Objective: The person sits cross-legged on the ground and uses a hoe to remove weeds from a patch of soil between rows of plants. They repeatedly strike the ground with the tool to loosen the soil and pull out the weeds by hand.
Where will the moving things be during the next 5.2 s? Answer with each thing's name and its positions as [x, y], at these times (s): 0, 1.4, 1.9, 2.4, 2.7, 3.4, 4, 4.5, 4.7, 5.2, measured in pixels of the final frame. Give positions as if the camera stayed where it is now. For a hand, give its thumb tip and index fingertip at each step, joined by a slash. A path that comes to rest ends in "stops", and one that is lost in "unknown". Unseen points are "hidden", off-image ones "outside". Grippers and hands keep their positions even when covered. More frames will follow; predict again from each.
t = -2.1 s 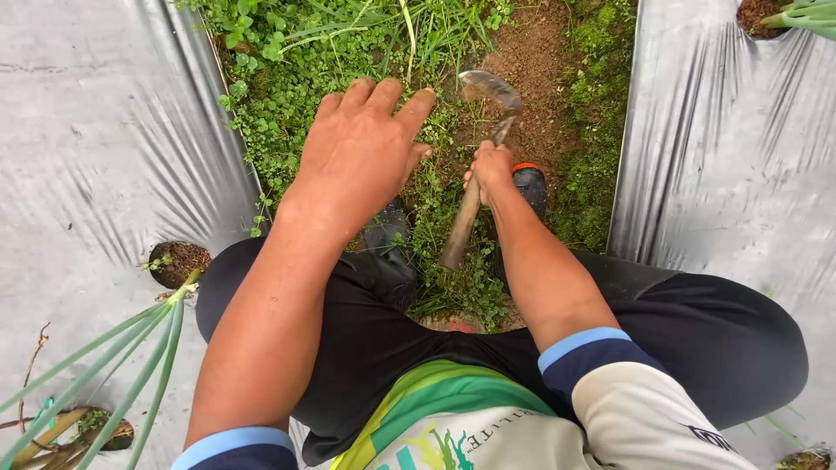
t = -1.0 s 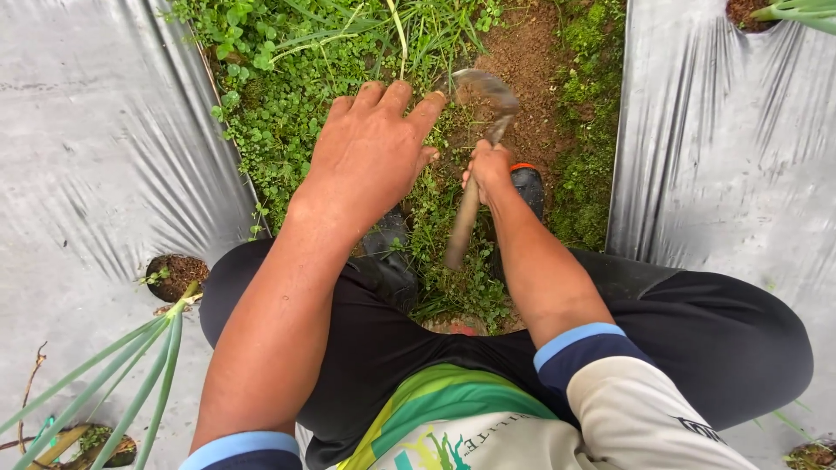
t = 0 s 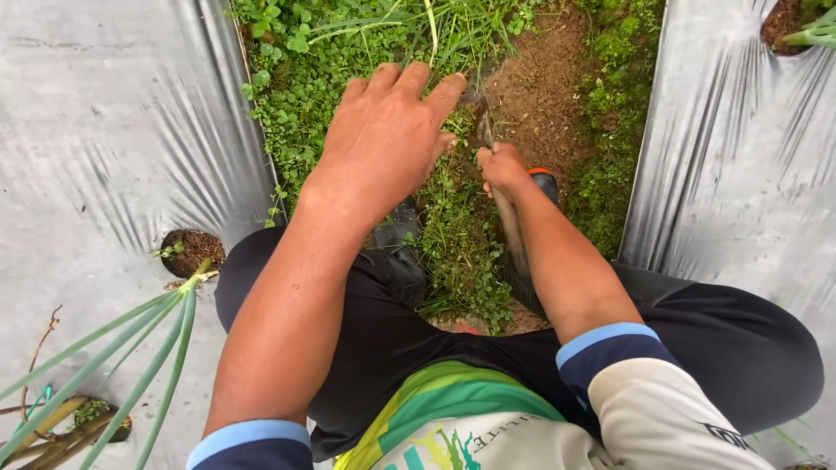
hand hoe with curved blade and wooden handle: [496, 170] [517, 116] [519, 144] [507, 190] [511, 221] [521, 267] [515, 244] [521, 259] [526, 267] [517, 262]
left hand: [448, 139]/[455, 73] [449, 142]/[453, 75] [456, 145]/[462, 78] [457, 129]/[469, 82] [432, 132]/[453, 108] [458, 213]/[448, 186] [468, 230]/[465, 205] [459, 207]/[444, 176] [455, 239]/[451, 190] [455, 233]/[463, 210]
right hand: [483, 155]/[486, 164] [512, 129]/[513, 132] [509, 153]/[510, 151] [492, 187]/[501, 194] [484, 201]/[505, 207] [504, 244]/[520, 239] [507, 222]/[523, 218] [505, 236]/[519, 230] [516, 245]/[527, 241] [500, 243]/[518, 236]

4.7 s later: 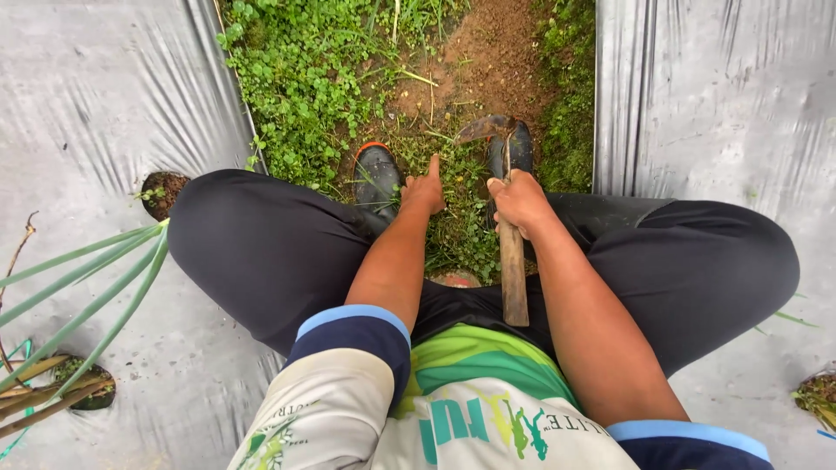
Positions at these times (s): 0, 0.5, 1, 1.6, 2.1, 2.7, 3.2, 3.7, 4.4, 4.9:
hand hoe with curved blade and wooden handle: [508, 205] [501, 209] [499, 238] [497, 245] [499, 244] [508, 233] [516, 218] [513, 234] [509, 247] [504, 250]
left hand: [442, 206]/[433, 158] [439, 191]/[444, 168] [460, 179]/[459, 142] [467, 172]/[479, 164] [469, 166]/[480, 163] [463, 167]/[460, 169] [443, 170]/[445, 162] [424, 188]/[423, 183] [471, 169]/[472, 162] [487, 157]/[502, 149]
right hand: [494, 181]/[506, 183] [481, 188]/[499, 185] [477, 217]/[495, 206] [477, 217]/[481, 224] [474, 214]/[487, 214] [487, 206]/[489, 213] [501, 188]/[496, 199] [496, 205]/[489, 214] [486, 222]/[482, 223] [484, 227]/[481, 225]

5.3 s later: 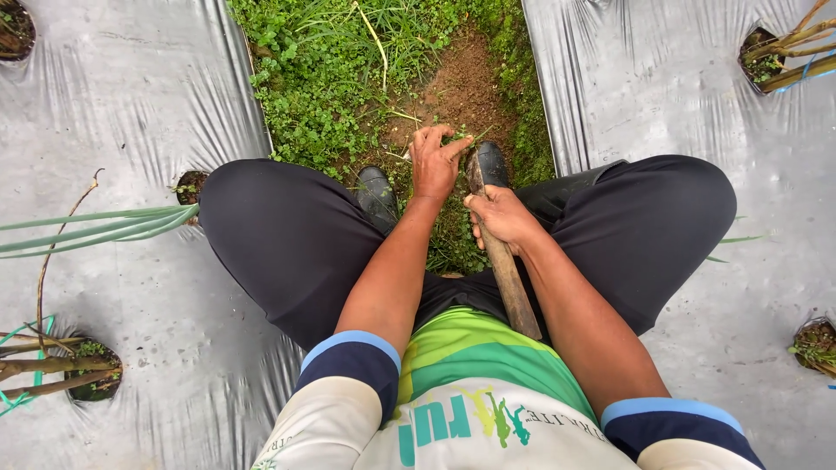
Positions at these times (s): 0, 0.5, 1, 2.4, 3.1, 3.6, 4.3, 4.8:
hand hoe with curved blade and wooden handle: [489, 225] [489, 224] [498, 214] [446, 111] stops
left hand: [459, 148]/[470, 143] [451, 146]/[459, 140] [420, 152]/[426, 143] [367, 33]/[368, 20] [384, 25]/[386, 15] [388, 26]/[391, 17] [386, 23]/[390, 12] [385, 20]/[389, 12]
right hand: [469, 199]/[466, 203] [468, 198]/[467, 203] [477, 190]/[478, 197] [443, 95]/[441, 104] [441, 90]/[439, 99] [440, 93]/[437, 102] stops

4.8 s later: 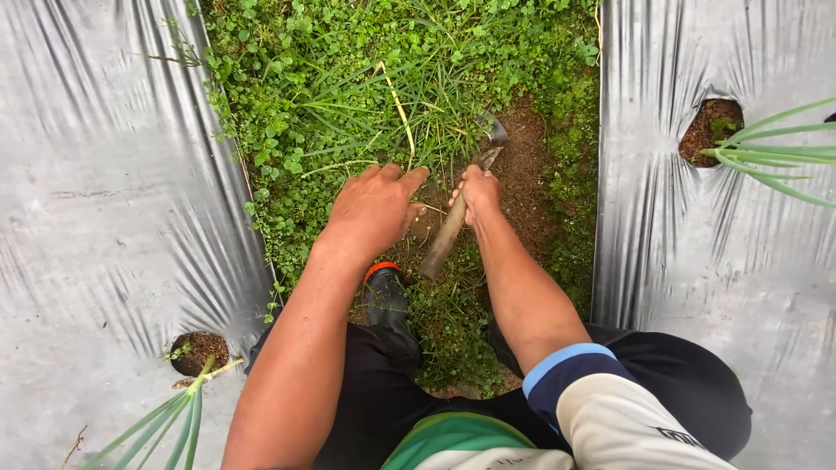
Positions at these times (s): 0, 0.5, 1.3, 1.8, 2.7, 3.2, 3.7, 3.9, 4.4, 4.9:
hand hoe with curved blade and wooden handle: [473, 189] [478, 193] [484, 202] [487, 204] [501, 196] [505, 193] [494, 189] [475, 183] stops
left hand: [416, 205]/[422, 174] [417, 204]/[424, 170] [418, 207]/[424, 174] [415, 207]/[422, 173] [417, 205]/[422, 174] [418, 204]/[424, 172] [412, 203]/[418, 171] [405, 201]/[412, 164] stops
right hand: [470, 175]/[468, 179] [477, 179]/[474, 183] [480, 189]/[479, 194] [483, 190]/[492, 192] [499, 178]/[494, 187] [504, 176]/[499, 184] [494, 177]/[490, 181] [472, 175]/[473, 178] [467, 170]/[465, 172] [469, 163]/[474, 168]

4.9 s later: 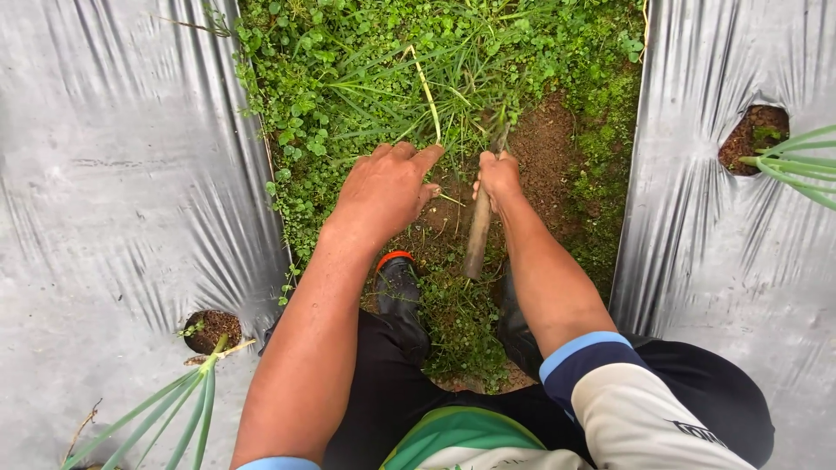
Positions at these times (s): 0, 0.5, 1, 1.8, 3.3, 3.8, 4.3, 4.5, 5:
hand hoe with curved blade and wooden handle: [489, 180] [505, 166] [509, 169] [496, 208] [508, 191] [506, 192] [494, 220] [520, 195] [503, 177]
bunch of long grass with a pale stalk: [430, 99] [430, 99] [430, 99] [430, 99] [429, 145] [436, 225] [416, 175] [412, 174] [386, 168]
left hand: [427, 189]/[437, 150] [430, 187]/[437, 151] [429, 184]/[435, 150] [446, 160]/[455, 116] [434, 187]/[434, 179] [424, 247]/[432, 242] [410, 219]/[416, 202] [412, 214]/[409, 196] [383, 219]/[384, 201]
right hand: [490, 155]/[493, 160] [506, 147]/[504, 155] [507, 152]/[507, 160] [483, 193]/[496, 192] [505, 178]/[499, 187] [499, 180]/[498, 186] [481, 207]/[479, 216] [517, 182]/[512, 188] [503, 163]/[497, 169]

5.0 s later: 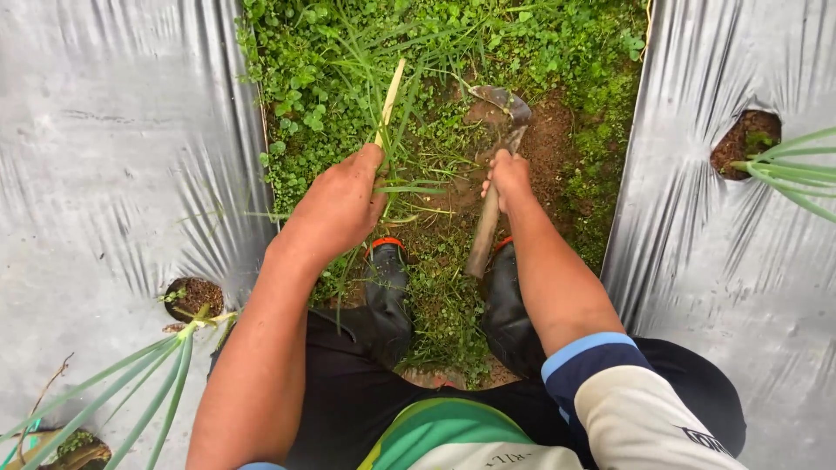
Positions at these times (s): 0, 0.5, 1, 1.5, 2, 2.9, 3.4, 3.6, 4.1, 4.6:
hand hoe with curved blade and wooden handle: [500, 172] [488, 156] [498, 151] [505, 145] [504, 151] [506, 140] [519, 152] [508, 138] [497, 145] [491, 151]
bunch of long grass with a pale stalk: [380, 137] [373, 103] [373, 97] [373, 101] [377, 99] [362, 105] [363, 109] [365, 110] [359, 108] [358, 106]
left hand: [374, 195]/[377, 177] [370, 163]/[374, 147] [369, 162]/[374, 146] [371, 164]/[375, 145] [379, 159]/[380, 145] [372, 158]/[373, 140] stops
right hand: [501, 158]/[494, 164] [483, 139]/[478, 150] [493, 138]/[488, 147] [505, 131]/[498, 139] [492, 139]/[489, 152] [493, 145]/[505, 142] [493, 156]/[500, 153] [490, 133]/[498, 132] [484, 151]/[490, 151] [481, 158]/[491, 154]

